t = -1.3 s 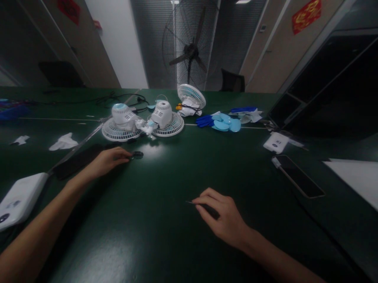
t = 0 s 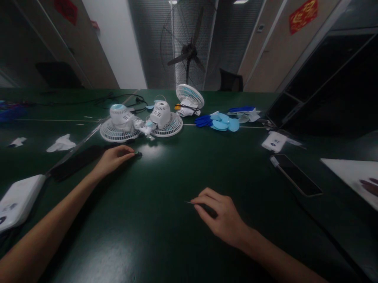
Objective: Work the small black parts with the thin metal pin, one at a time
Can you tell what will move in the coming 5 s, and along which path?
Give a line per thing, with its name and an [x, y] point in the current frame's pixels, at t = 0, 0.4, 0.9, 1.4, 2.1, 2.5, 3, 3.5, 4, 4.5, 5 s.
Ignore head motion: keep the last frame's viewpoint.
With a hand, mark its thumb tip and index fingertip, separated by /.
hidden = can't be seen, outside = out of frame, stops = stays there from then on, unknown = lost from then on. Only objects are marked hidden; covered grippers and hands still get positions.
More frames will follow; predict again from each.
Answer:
small black part with green circuit board: [138, 155] [138, 154] [171, 191] [181, 204] [180, 208] [144, 160] [132, 156] [133, 155] [135, 155] [140, 159] [182, 203]
left hand: [134, 155]/[133, 153] [135, 156]/[135, 152] [168, 194]/[171, 191] [181, 211]/[185, 207] [174, 214]/[183, 211] [142, 162]/[146, 159] [123, 161]/[125, 158] [128, 155]/[129, 152] [131, 156]/[133, 153] [139, 161]/[141, 159] [178, 208]/[186, 203]

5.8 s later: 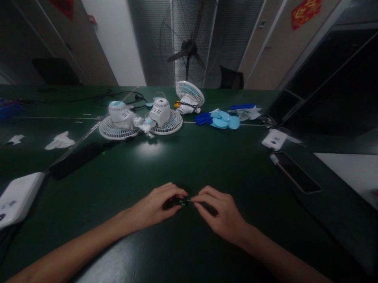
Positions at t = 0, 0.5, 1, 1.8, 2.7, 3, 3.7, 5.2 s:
small black part with green circuit board: [182, 202] [182, 203] [181, 202] [171, 178] [129, 150] stops
left hand: [179, 208]/[188, 199] [179, 208]/[189, 200] [181, 209]/[191, 200] [164, 183]/[174, 178] [121, 155]/[121, 154] [122, 157]/[121, 153] [127, 152]/[123, 149] [127, 152]/[128, 151]

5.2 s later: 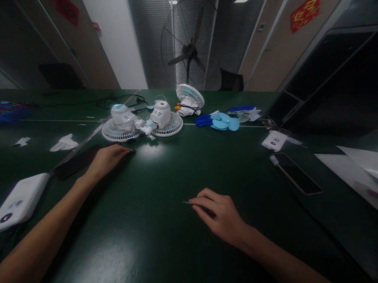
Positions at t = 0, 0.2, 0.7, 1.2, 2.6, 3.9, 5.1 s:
small black part with green circuit board: [132, 152] [132, 153] [132, 153] [132, 152] [159, 169] [180, 201] [135, 153]
left hand: [129, 154]/[130, 152] [128, 156]/[131, 152] [129, 156]/[131, 152] [130, 156]/[133, 152] [156, 173]/[160, 172] [180, 209]/[190, 195] [133, 155]/[135, 151]

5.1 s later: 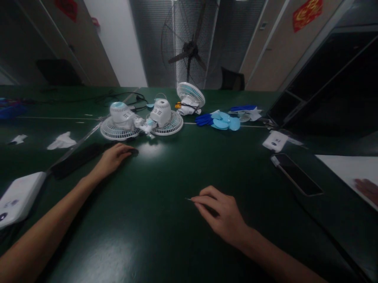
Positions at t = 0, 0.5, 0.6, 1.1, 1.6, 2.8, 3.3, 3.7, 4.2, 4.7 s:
small black part with green circuit board: [134, 152] [130, 150] [130, 150] [130, 150] [131, 150] [182, 202] [182, 204] [180, 203] [127, 150] [125, 150]
left hand: [132, 154]/[134, 150] [124, 155]/[122, 152] [124, 156]/[124, 151] [124, 154]/[123, 151] [129, 151]/[127, 148] [182, 207]/[184, 202] [185, 213]/[187, 207] [173, 205]/[181, 204] [125, 154]/[127, 149] [119, 154]/[118, 152]

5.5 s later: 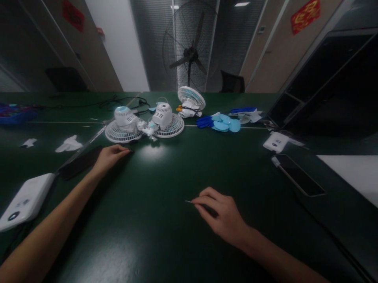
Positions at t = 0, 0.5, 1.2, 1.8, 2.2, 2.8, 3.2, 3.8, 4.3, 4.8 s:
small black part with green circuit board: [131, 152] [170, 184] [182, 203] [182, 202] [182, 203] [139, 155] [139, 156] [140, 156] [141, 156] [142, 159]
left hand: [131, 152]/[127, 152] [168, 185]/[169, 185] [182, 209]/[188, 204] [181, 210]/[189, 202] [179, 209]/[190, 202] [135, 158]/[139, 150] [131, 167]/[131, 163] [139, 155]/[138, 153] [140, 157]/[139, 156] [142, 161]/[141, 158]

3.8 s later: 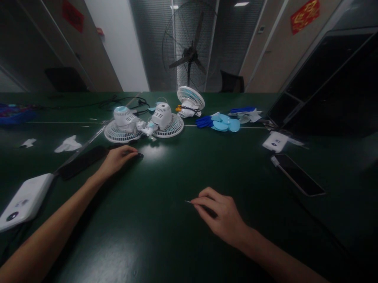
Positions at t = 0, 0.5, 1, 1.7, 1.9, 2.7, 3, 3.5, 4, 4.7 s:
small black part with green circuit board: [139, 156] [140, 156] [141, 159] [177, 184] [183, 195] [183, 200] [182, 200] [182, 200] [181, 201] [179, 198]
left hand: [138, 155]/[138, 153] [139, 157]/[138, 156] [141, 161]/[140, 158] [170, 188]/[179, 184] [176, 200]/[186, 196] [183, 207]/[191, 195] [183, 207]/[191, 193] [182, 210]/[192, 193] [182, 209]/[192, 191] [173, 201]/[181, 198]

